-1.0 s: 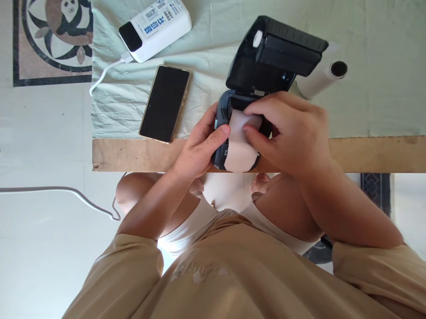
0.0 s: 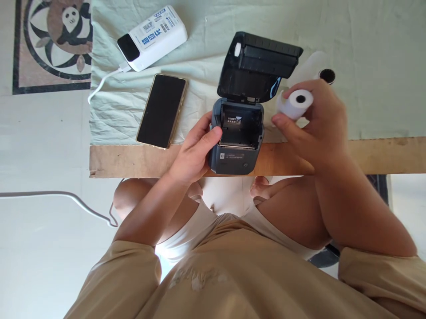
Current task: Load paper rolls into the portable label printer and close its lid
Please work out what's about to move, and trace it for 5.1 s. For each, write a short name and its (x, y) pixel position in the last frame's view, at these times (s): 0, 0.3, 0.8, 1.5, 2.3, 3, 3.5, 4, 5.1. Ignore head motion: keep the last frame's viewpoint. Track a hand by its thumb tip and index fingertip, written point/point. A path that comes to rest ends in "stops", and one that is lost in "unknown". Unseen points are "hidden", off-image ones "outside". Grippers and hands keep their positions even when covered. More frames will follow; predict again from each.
black portable label printer: (243, 113) (243, 114) (245, 113) (244, 113) (243, 113) (240, 108) (240, 110) (241, 113) (239, 134)
thick paper roll with small core: (295, 104) (279, 111) stops
thin paper roll with wide black core: (317, 74) (317, 74) (312, 80) (323, 79) (332, 78) (239, 129) (237, 142) (241, 145) hidden
left hand: (222, 115)/(230, 118) (223, 115)/(230, 120) (223, 119)/(231, 117) (227, 125)/(232, 118) (227, 123)/(232, 119) (225, 121)/(226, 119) (230, 141)/(226, 118) (239, 158)/(227, 118) (231, 139)/(226, 117)
right hand: (266, 117)/(279, 104) (267, 121)/(274, 99) (297, 104)/(306, 66) (322, 79)/(321, 72) (354, 58)/(340, 67) (251, 127)/(244, 130) (235, 155)/(233, 166) (282, 104)/(282, 45) (241, 145)/(235, 114)

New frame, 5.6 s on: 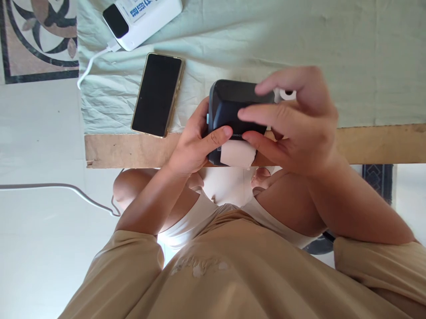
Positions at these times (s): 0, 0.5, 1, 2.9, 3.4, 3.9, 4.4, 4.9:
black portable label printer: (238, 119) (237, 118) (239, 119) (247, 97) stops
thick paper roll with small core: (287, 94) (287, 94) (287, 94) (287, 94) (287, 94) (287, 94) (307, 80) (281, 93)
thin paper roll with wide black core: hidden hidden hidden (378, 35) (339, 68) (338, 68) stops
left hand: (233, 126)/(232, 108) (231, 127)/(224, 108) (210, 95)/(228, 111) (231, 103)/(230, 110) (231, 103)/(230, 111) (230, 106)/(232, 108) (235, 107)/(233, 110) (231, 105)/(232, 109)
right hand: (248, 126)/(233, 118) (247, 125)/(223, 132) (248, 129)/(236, 95) (366, 41)/(344, 31) (306, 91)/(324, 65) (286, 109)/(291, 68) (297, 83)/(299, 60) unknown

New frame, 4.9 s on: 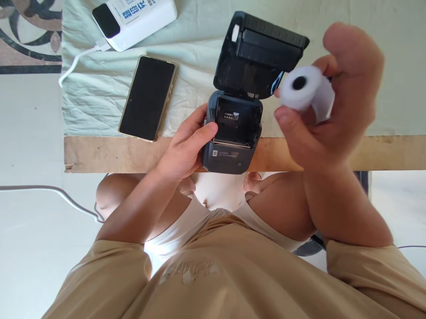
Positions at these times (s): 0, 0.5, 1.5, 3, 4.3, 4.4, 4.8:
black portable label printer: (240, 106) (236, 99) (235, 101) (238, 122) (231, 129) (232, 129) (229, 127)
thick paper roll with small core: (270, 104) (240, 118) (234, 121) (236, 144) hidden hidden hidden
left hand: (223, 113)/(224, 116) (219, 115)/(218, 118) (218, 116)/(222, 111) (229, 159)/(224, 113) (203, 122)/(219, 104) (197, 114)/(219, 104) (202, 107)/(218, 106)

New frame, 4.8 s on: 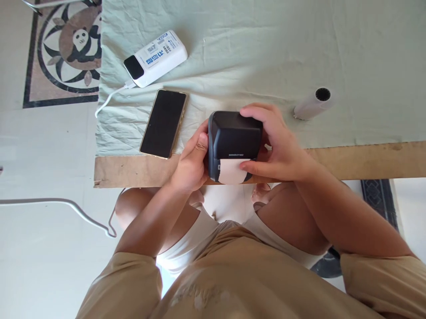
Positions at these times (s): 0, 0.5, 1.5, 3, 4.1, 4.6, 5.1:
black portable label printer: (234, 144) (240, 134) (234, 121) (238, 120) (238, 120) (240, 125) (235, 143)
thick paper roll with small core: hidden (239, 143) hidden hidden (275, 118) stops
thin paper roll with wide black core: (314, 103) hidden hidden (253, 132) (236, 148) (240, 149) hidden
left hand: (211, 130)/(224, 127) (226, 143)/(229, 123) (213, 127)/(212, 112) (220, 129)/(215, 113) (230, 148)/(214, 110) (239, 162)/(212, 110) (224, 156)/(221, 123)
right hand: (234, 164)/(231, 116) (277, 115)/(290, 117) unknown

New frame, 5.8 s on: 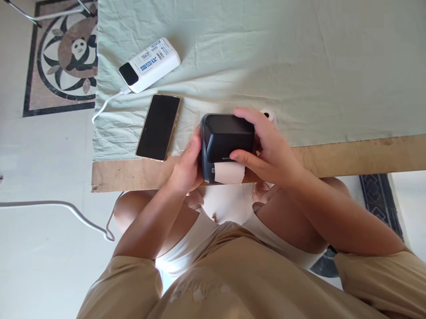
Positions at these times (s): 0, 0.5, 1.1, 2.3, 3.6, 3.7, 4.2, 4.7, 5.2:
black portable label printer: (227, 146) (219, 146) (235, 125) (217, 121) (219, 122) (221, 122) (229, 120) (219, 120) (227, 127)
thick paper roll with small core: (268, 116) (268, 116) (268, 116) (268, 116) (285, 101) (278, 99) (235, 132) (219, 144) (226, 146)
thin paper roll with wide black core: hidden hidden (231, 145) (314, 94) hidden hidden (299, 106) stops
left hand: (200, 127)/(214, 131) (195, 124)/(208, 135) (213, 137)/(220, 134) (188, 125)/(210, 129) (194, 124)/(213, 125) (199, 125)/(214, 128) (210, 134)/(213, 127) (204, 136)/(210, 134) (227, 157)/(215, 130)
right hand: (226, 156)/(224, 118) (220, 162)/(219, 126) (240, 137)/(232, 136) (291, 111)/(305, 95) (272, 102)/(271, 75) (264, 114)/(259, 71) (233, 131)/(228, 131) (224, 161)/(220, 169) (258, 125)/(254, 80)

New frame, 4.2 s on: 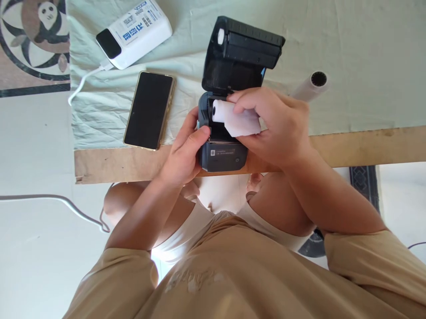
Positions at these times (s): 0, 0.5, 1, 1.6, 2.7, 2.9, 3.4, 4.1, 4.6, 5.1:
black portable label printer: (230, 102) (218, 101) (228, 109) (222, 126) (223, 131) (223, 131) (217, 126) (230, 120) (238, 109) (221, 106)
thick paper roll with small core: (236, 116) (220, 128) (226, 131) hidden hidden hidden hidden (228, 129) (235, 134) (301, 73)
left hand: (209, 118)/(211, 111) (202, 119)/(207, 119) (227, 145)/(213, 114) (222, 140)/(210, 110) (209, 132)/(215, 115) (210, 130)/(214, 114) (187, 108)/(211, 113) (212, 118)/(218, 117) (212, 131)/(225, 117) (198, 111)/(209, 117)
right hand: (233, 116)/(229, 116) (224, 148)/(219, 158) (268, 105)/(270, 39) (236, 138)/(234, 126) (237, 144)/(224, 96) (235, 145)/(224, 95) (226, 128)/(224, 87) (261, 100)/(263, 83) (238, 135)/(234, 128) (296, 83)/(273, 75)

